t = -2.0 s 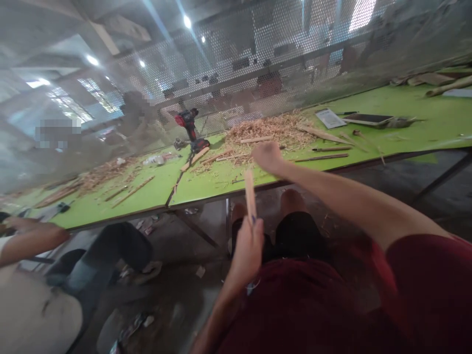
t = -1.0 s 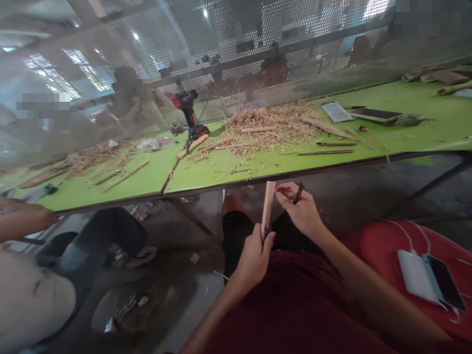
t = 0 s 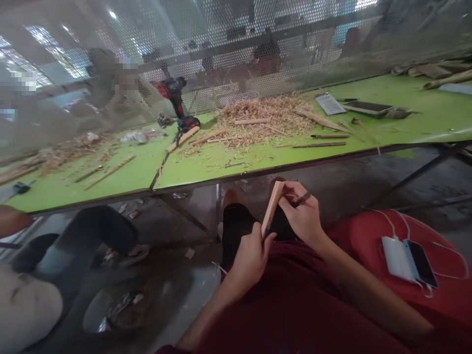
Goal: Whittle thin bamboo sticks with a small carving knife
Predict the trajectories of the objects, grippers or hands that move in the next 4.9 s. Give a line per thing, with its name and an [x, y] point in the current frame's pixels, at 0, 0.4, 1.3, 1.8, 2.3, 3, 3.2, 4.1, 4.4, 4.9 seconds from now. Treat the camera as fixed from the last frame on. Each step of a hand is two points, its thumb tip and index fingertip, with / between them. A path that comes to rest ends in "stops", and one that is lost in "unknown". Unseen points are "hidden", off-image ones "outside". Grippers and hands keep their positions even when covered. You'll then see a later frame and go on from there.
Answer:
flat pale bamboo stick: [271, 210] [271, 211] [271, 211] [265, 208] [263, 207] [276, 204] [272, 206] [244, 182] [230, 171] [232, 170]
small carving knife: [301, 201] [305, 208] [300, 204] [342, 159] [277, 199] [295, 174] [289, 170] [244, 176] [243, 175] [242, 173]
right hand: [278, 194]/[279, 189] [281, 195]/[282, 190] [280, 195]/[281, 198] [315, 164]/[318, 163] [259, 205]/[258, 212] [284, 193]/[284, 193] [274, 187]/[275, 188] [243, 168]/[247, 170] [256, 136]/[262, 141] [246, 165]/[249, 167]

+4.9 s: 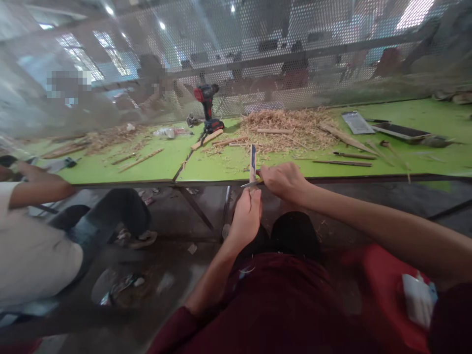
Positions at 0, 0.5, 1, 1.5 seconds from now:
flat pale bamboo stick: [252, 176] [250, 177] [250, 187] [257, 182]
left hand: [260, 187]/[258, 200] [256, 188]/[256, 200] [262, 196]/[257, 208] [267, 193]/[263, 205]
right hand: [265, 173]/[267, 176] [261, 170]/[263, 172] [276, 157]/[275, 159] [265, 182]/[267, 187]

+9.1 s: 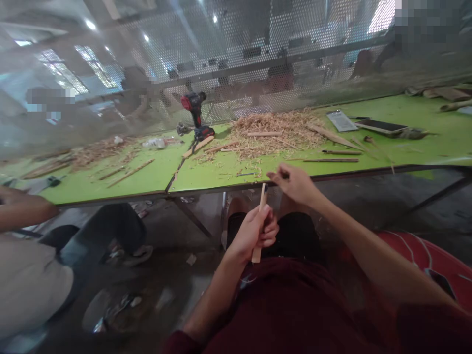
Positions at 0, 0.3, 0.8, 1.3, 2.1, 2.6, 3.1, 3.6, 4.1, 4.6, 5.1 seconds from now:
flat pale bamboo stick: [260, 222] [259, 216] [247, 205] [267, 225] [250, 205] [265, 231] [259, 220] [250, 216] [253, 226] [259, 225] [274, 233]
small carving knife: [281, 174] [268, 188] [253, 179] [253, 179] [252, 180] [256, 185] [261, 191] [251, 182] [257, 186] [264, 191] [284, 173]
left hand: [273, 203]/[269, 216] [276, 197]/[266, 210] [270, 191]/[251, 202] [279, 214]/[258, 213] [271, 198]/[251, 200] [280, 220]/[258, 222] [285, 213]/[261, 218] [271, 210]/[252, 211] [283, 225]/[260, 227] [287, 218]/[263, 222] [302, 245]/[275, 239]
right hand: [263, 175]/[275, 185] [270, 186]/[268, 191] [256, 172]/[254, 175] unknown

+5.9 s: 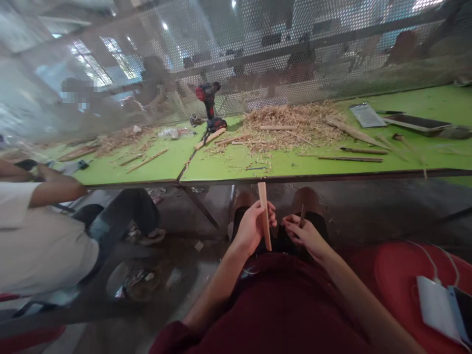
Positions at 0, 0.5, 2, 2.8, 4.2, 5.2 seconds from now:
flat pale bamboo stick: [265, 216] [270, 214] [270, 214] [273, 216] [265, 204] [240, 204]
small carving knife: [302, 216] [296, 223] [277, 222] [338, 156] [275, 221] [294, 209]
left hand: [268, 207]/[272, 208] [268, 221]/[271, 210] [271, 226]/[272, 227] [274, 231]/[275, 236] [268, 222]/[265, 226] [263, 209]/[263, 209]
right hand: [281, 220]/[282, 225] [279, 219]/[277, 221] [284, 227]/[272, 220] [326, 164]/[317, 163] [286, 224]/[277, 217] [292, 209]/[288, 218]

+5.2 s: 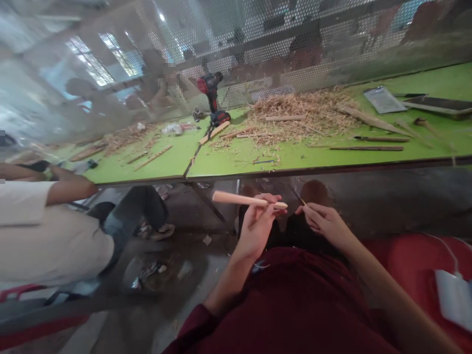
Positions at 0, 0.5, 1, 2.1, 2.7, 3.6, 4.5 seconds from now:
flat pale bamboo stick: [249, 201] [251, 217] [247, 221] [267, 207] [272, 206] [273, 203] [263, 195]
small carving knife: [304, 204] [299, 209] [311, 206] [280, 204] [286, 203] [287, 216] [282, 179]
left hand: [274, 205]/[273, 204] [273, 209]/[273, 206] [267, 213]/[266, 211] [275, 215]/[268, 229] [287, 215]/[273, 228] [292, 213]/[278, 226] [284, 205]/[266, 217]
right hand: [302, 204]/[297, 213] [294, 211]/[293, 218] [301, 205]/[301, 209] [287, 208]/[277, 206] [293, 206]/[281, 202] [296, 213]/[290, 209] [291, 174]/[283, 174]

